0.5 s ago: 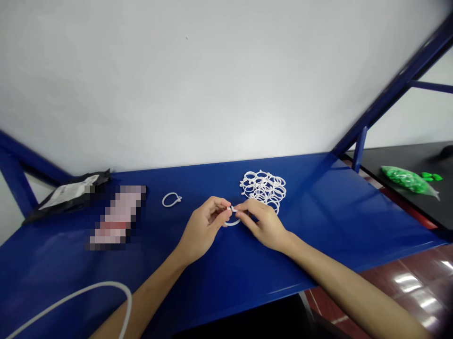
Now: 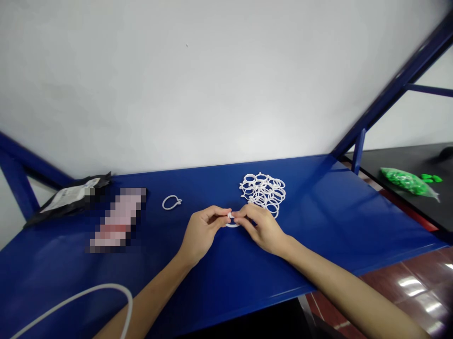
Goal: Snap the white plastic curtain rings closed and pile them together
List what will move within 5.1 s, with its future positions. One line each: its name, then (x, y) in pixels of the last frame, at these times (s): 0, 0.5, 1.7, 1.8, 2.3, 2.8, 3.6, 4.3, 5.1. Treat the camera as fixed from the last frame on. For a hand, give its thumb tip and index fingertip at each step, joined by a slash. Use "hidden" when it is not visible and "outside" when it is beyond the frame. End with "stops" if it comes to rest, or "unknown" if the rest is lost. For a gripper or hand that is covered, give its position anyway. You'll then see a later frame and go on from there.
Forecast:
white plastic curtain ring: (171, 202) (171, 202) (219, 213) (228, 217) (230, 220) (234, 224) (271, 189) hidden hidden
left hand: (229, 216)/(231, 214) (230, 212)/(234, 207) (221, 211)/(225, 206) (228, 216)/(228, 210) (227, 215)/(228, 219) (227, 219)/(231, 225) (217, 209)/(219, 205) (217, 208)/(217, 200) (217, 208)/(217, 200)
right hand: (237, 219)/(233, 221) (237, 214)/(234, 214) (249, 200)/(244, 195) (237, 216)/(232, 210) (234, 221)/(233, 225) (234, 224)/(235, 229) (267, 185)/(264, 186) (220, 258)/(215, 235) (220, 255)/(215, 234)

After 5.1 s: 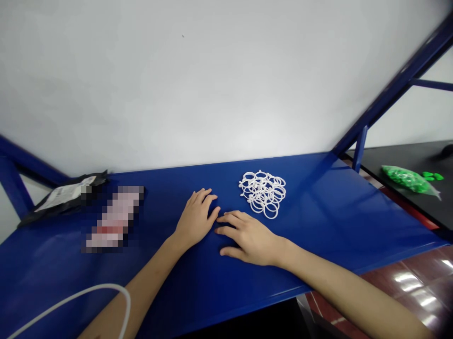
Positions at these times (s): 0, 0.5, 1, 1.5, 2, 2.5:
right hand: (220, 255)/(215, 233) (218, 277)/(213, 231) (218, 279)/(212, 231) (218, 279)/(212, 231) (219, 269)/(214, 233) (219, 268)/(214, 233)

